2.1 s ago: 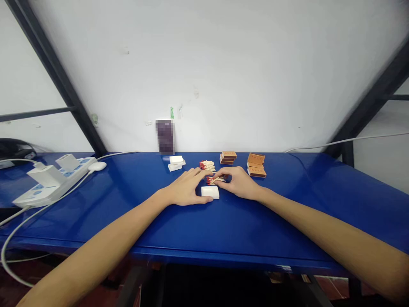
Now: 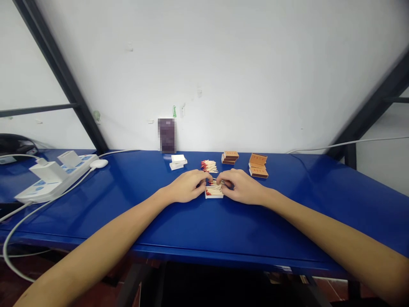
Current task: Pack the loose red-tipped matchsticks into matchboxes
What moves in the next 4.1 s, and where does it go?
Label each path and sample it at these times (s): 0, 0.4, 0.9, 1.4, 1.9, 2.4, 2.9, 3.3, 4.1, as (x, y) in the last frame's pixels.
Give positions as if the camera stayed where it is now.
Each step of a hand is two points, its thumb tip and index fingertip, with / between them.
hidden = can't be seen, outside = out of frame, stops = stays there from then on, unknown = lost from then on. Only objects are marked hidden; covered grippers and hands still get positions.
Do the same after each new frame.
left hand: (205, 184)/(212, 185) (208, 185)/(210, 188) (210, 186)/(205, 191) (216, 199)/(209, 190) (213, 201)/(208, 190) stops

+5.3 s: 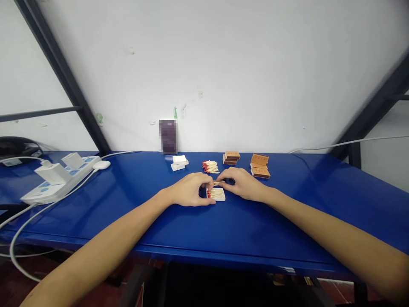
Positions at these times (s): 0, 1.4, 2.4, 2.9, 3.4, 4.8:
left hand: (216, 204)/(210, 194) (214, 201)/(207, 189) (215, 201)/(209, 190) (216, 201)/(208, 190) (215, 200)/(209, 193) (213, 194)/(214, 192)
right hand: (219, 183)/(216, 184) (221, 182)/(216, 183) (217, 191)/(212, 193) (217, 190)/(211, 190) (223, 187)/(224, 191) (222, 184)/(223, 187)

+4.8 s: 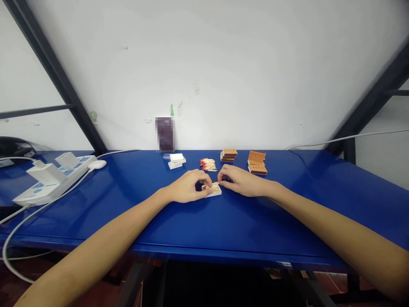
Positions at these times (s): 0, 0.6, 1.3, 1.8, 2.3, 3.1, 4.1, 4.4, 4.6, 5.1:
left hand: (211, 192)/(212, 189) (212, 191)/(207, 191) (212, 189)/(205, 191) (212, 187)/(205, 186) (203, 177)/(207, 177) (209, 195)/(206, 189) (209, 195)/(210, 186) (209, 198)/(207, 190) (208, 197)/(208, 187) (214, 198)/(211, 191)
right hand: (219, 182)/(220, 184) (222, 178)/(225, 182) (221, 180)/(222, 183) (220, 177)/(224, 182) (215, 184)/(216, 188) (221, 180)/(222, 181) (213, 184)/(217, 191) (216, 187)/(216, 192) (236, 179)/(233, 180) (262, 155)/(258, 148)

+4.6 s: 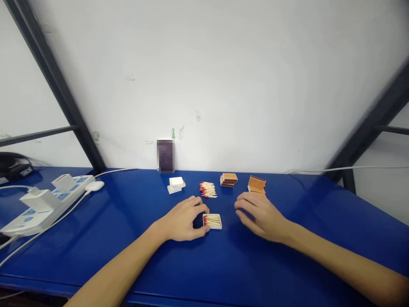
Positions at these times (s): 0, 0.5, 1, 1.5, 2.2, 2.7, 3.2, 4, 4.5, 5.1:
white matchbox tray: (212, 222) (219, 223) (219, 221) (220, 222) (223, 223) hidden hidden hidden hidden hidden
bunch of red-tipped matchsticks: (212, 221) (219, 222) (219, 219) (220, 221) (222, 222) hidden hidden hidden hidden hidden
orange-brown matchbox sleeve: (257, 183) (257, 183) (241, 216) (239, 223) (239, 224) (234, 228) (233, 223) (233, 204) (233, 193) (233, 193)
white matchbox tray: (176, 181) (176, 181) (176, 181) (176, 181) (176, 181) (176, 181) (176, 181) (180, 181) (184, 182) (188, 190)
left hand: (209, 229)/(209, 217) (215, 231)/(213, 222) (215, 229)/(212, 221) (218, 230)/(214, 221) (227, 233)/(221, 222) (237, 248)/(236, 212) (232, 242)/(237, 213) (181, 182)/(185, 176) (186, 183)/(188, 176) (190, 193)/(193, 184)
right hand: (239, 211)/(235, 211) (264, 182)/(259, 174) (246, 206)/(241, 208) (239, 228)/(229, 213) (238, 230)/(231, 220) (232, 234)/(228, 224) (231, 227)/(224, 219) (222, 200)/(217, 198) (211, 202)/(199, 184) (211, 203)/(198, 187)

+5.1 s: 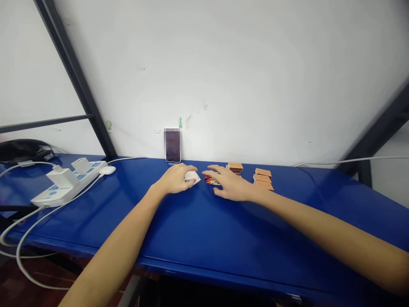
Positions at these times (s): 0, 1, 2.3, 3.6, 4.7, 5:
white matchbox tray: (192, 177) (221, 206) stops
left hand: (194, 179)/(198, 171) (225, 193)/(228, 189) (202, 174)/(200, 178) (213, 193)/(215, 195) (211, 186)/(214, 186) (208, 191)/(210, 189)
right hand: (215, 189)/(202, 173) (231, 186)/(222, 184) (225, 192)/(216, 187) (227, 194)/(217, 191) (223, 196)/(223, 197) (225, 195)/(225, 199)

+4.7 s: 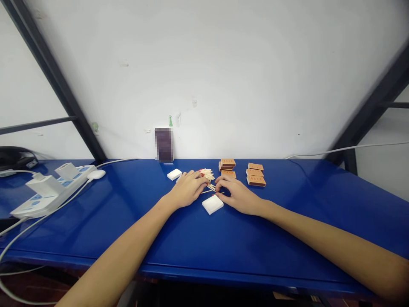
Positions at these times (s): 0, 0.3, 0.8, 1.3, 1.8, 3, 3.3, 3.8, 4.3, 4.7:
small bunch of red-tipped matchsticks: (211, 187) (211, 187) (210, 188) (211, 189) (212, 189) (213, 190) (213, 191) (212, 195) stops
left hand: (205, 184)/(208, 184) (202, 190)/(204, 187) (207, 188)/(206, 185) (206, 188)/(207, 184) (209, 192)/(207, 185) (210, 194)/(209, 189) (210, 194)/(208, 190) (208, 195)/(208, 194) (212, 197)/(212, 199) (211, 197)/(208, 198)
right hand: (217, 193)/(217, 195) (219, 193)/(219, 196) (218, 197)/(210, 197) (217, 198)/(218, 198) (220, 190)/(214, 191) (220, 191)/(211, 191) (219, 191)/(212, 191) (217, 193)/(209, 191) (216, 193)/(211, 193) (217, 192)/(212, 196)

